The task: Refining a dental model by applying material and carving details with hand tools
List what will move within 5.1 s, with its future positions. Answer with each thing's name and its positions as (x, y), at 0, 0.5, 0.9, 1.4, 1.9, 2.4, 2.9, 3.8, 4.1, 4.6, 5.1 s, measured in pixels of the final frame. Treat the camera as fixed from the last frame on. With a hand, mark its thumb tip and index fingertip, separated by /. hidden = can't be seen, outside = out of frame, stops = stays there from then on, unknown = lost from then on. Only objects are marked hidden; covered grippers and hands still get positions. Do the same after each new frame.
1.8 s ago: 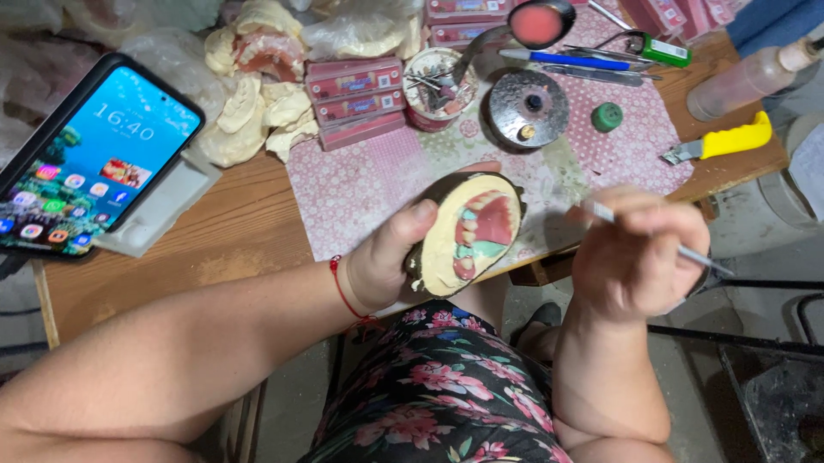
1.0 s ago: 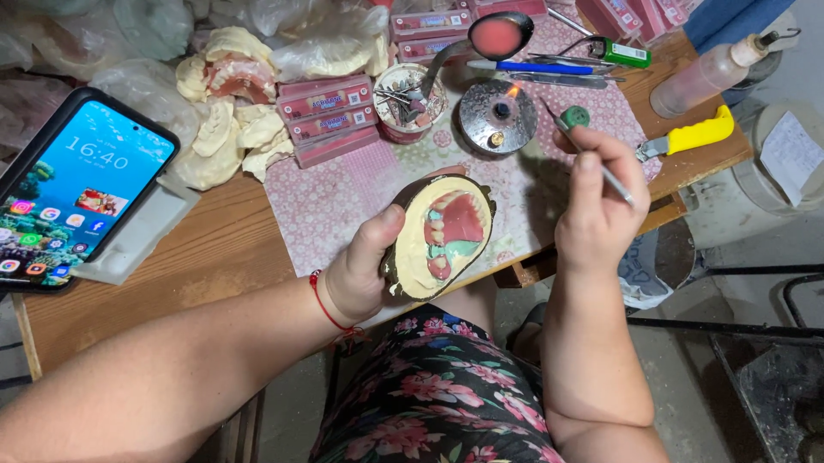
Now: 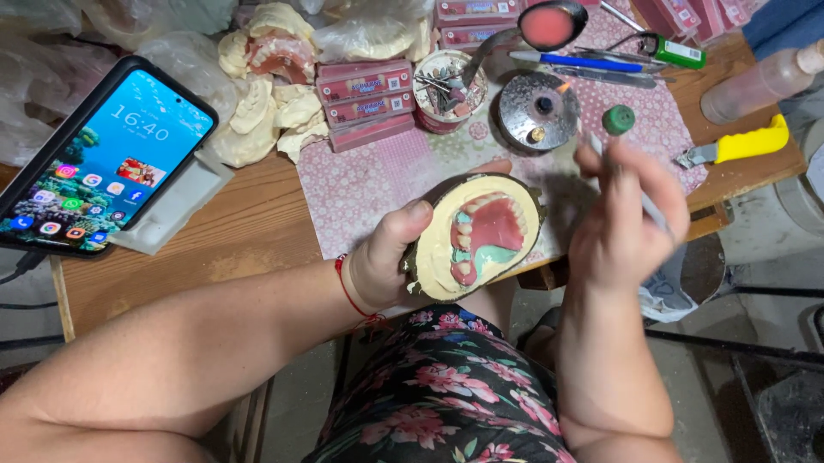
dental model in metal flask: (475, 235) (471, 236) (472, 237) (477, 243) (476, 246) (478, 249) (479, 251) (478, 249) (478, 247) (476, 230) (493, 230)
metal wax carving tool: (627, 184) (541, 304) (542, 306) (553, 277) (578, 269) (595, 284) (593, 291) (562, 300) (630, 264) (616, 145) (614, 148)
left hand: (423, 207)/(503, 173) (440, 204)/(497, 191) (443, 208)/(498, 219) (434, 203)/(510, 221) (442, 202)/(517, 230) (447, 208)/(523, 229) (446, 208)/(518, 238) (441, 209)/(512, 232) (439, 207)/(510, 221) (440, 195)/(502, 205) (471, 251)/(482, 157)
right hand: (622, 166)/(620, 150) (551, 337)/(521, 303) (548, 335)/(520, 306) (560, 294)/(538, 284) (578, 286)/(548, 278) (595, 306)/(543, 288) (589, 312)/(545, 297) (566, 322)/(542, 292) (633, 266)/(628, 248) (612, 135)/(603, 117) (612, 143)/(609, 123)

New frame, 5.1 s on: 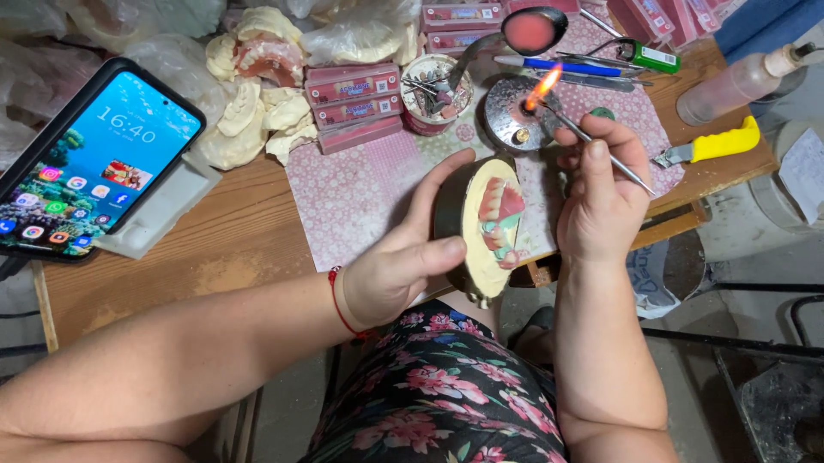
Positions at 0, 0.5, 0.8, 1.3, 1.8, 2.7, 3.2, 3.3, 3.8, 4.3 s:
dental model in metal flask: (483, 228) (485, 228) (486, 240) (490, 252) (494, 258) (490, 247) (479, 215) stops
metal wax carving tool: (596, 148) (683, 221) (631, 248) (626, 247) (632, 251) (683, 193) (605, 164) (629, 223) (572, 348) (560, 352)
left hand: (461, 247)/(470, 157) (454, 240)/(468, 161) (454, 246)/(482, 169) (456, 247)/(487, 180) (462, 250)/(492, 188) (452, 255)/(483, 172) (460, 273)/(460, 144) (463, 275)/(461, 143) (464, 275)/(459, 148) (466, 279)/(461, 152)
right hand: (594, 143)/(590, 124) (678, 217)/(638, 214) (631, 259)/(600, 248) (628, 260)/(601, 256) (628, 263)/(604, 255) (692, 196)/(664, 185) (596, 159)/(595, 137) (632, 205)/(621, 197) (553, 363)/(552, 317) (535, 359)/(539, 317)

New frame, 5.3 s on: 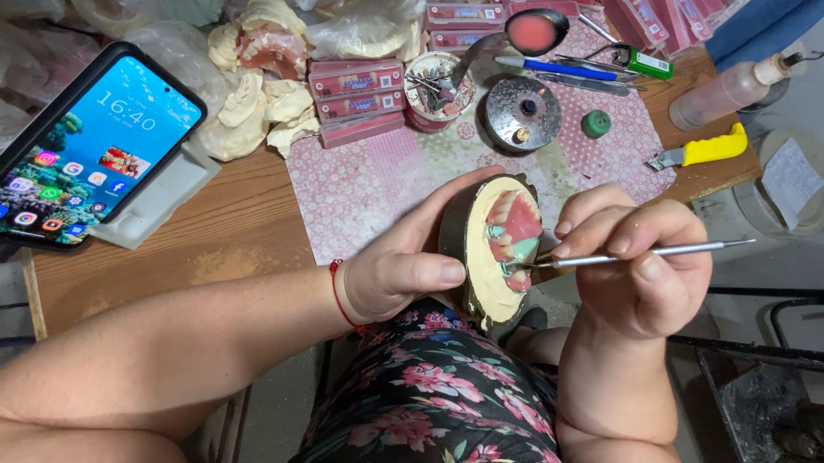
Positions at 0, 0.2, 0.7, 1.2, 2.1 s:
dental model in metal flask: (494, 248) (495, 254) (494, 254) (495, 256) (489, 229)
metal wax carving tool: (628, 255) (622, 253) (624, 263) (620, 267) (617, 142)
left hand: (458, 273)/(504, 176) (457, 277)/(505, 183) (460, 273)/(506, 187) (455, 271)/(507, 190) (432, 245)/(475, 168)
right hand: (637, 264)/(619, 254) (632, 259)/(613, 251) (627, 273)/(606, 263) (621, 280)/(609, 268) (624, 158)/(624, 143)

